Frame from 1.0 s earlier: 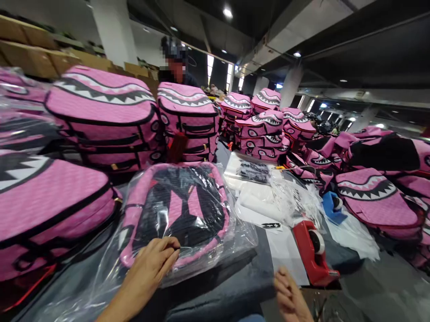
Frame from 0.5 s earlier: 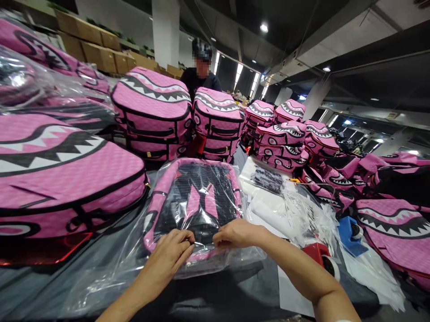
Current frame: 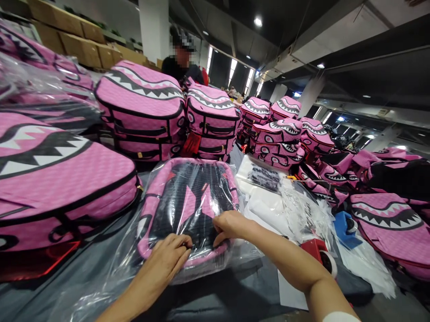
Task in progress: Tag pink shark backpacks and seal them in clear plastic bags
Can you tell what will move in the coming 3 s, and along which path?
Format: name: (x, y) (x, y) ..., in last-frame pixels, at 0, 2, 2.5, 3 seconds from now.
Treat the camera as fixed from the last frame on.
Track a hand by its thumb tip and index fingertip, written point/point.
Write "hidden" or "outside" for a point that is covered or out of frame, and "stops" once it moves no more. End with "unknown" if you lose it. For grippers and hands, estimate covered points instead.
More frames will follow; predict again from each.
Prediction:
left hand: (192, 251)/(188, 263) (152, 258)/(147, 263) (153, 251)/(149, 260) (152, 250)/(148, 261)
right hand: (215, 244)/(219, 231) (352, 316)/outside (172, 272)/(181, 272) (176, 237)/(182, 232)

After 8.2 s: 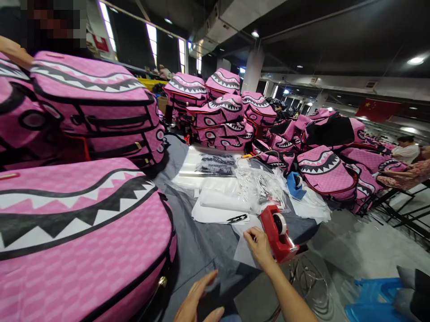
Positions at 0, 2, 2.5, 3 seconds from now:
translucent white wrapping sheet: (247, 249) outside outside outside
right hand: (243, 232)/(243, 241) (157, 270)/(172, 265) (167, 290)/(161, 278) (161, 300)/(145, 299)

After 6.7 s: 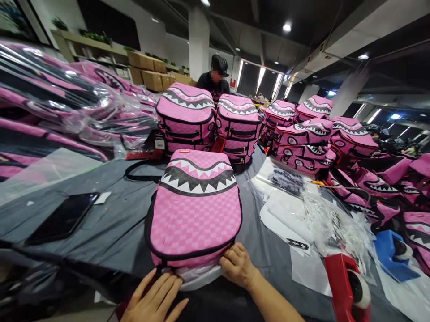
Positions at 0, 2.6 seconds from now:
translucent white wrapping sheet: (198, 276) (213, 271)
left hand: (179, 291)/(182, 280) (211, 278)/(205, 291)
right hand: (221, 262)/(218, 263) (229, 247)/(228, 257)

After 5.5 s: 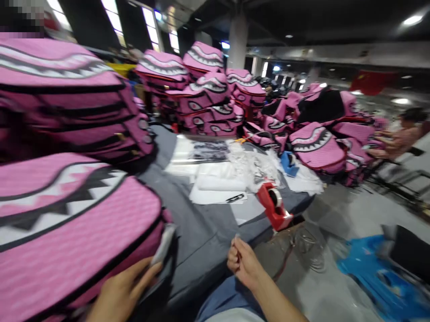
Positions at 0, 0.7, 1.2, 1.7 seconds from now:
right hand: (235, 236)/(237, 244) (147, 274)/(156, 275) (150, 279)/(156, 281) (174, 256)/(170, 247)

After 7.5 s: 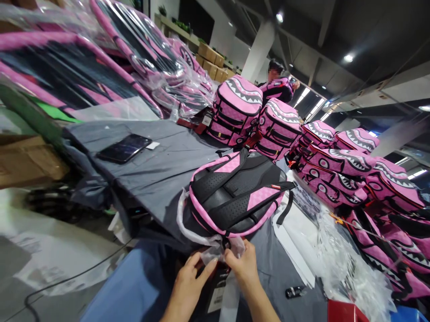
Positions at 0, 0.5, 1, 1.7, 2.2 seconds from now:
translucent white wrapping sheet: (225, 257) (228, 257) (234, 268) (238, 278) (239, 281)
left hand: (215, 258)/(212, 252) (219, 245)/(217, 240) (219, 246)/(217, 245) (221, 245)/(215, 247) (224, 245)/(221, 249)
right hand: (227, 251)/(225, 247) (236, 239)/(232, 243) (220, 253)/(215, 249) (229, 243)/(223, 250) (216, 255)/(217, 254)

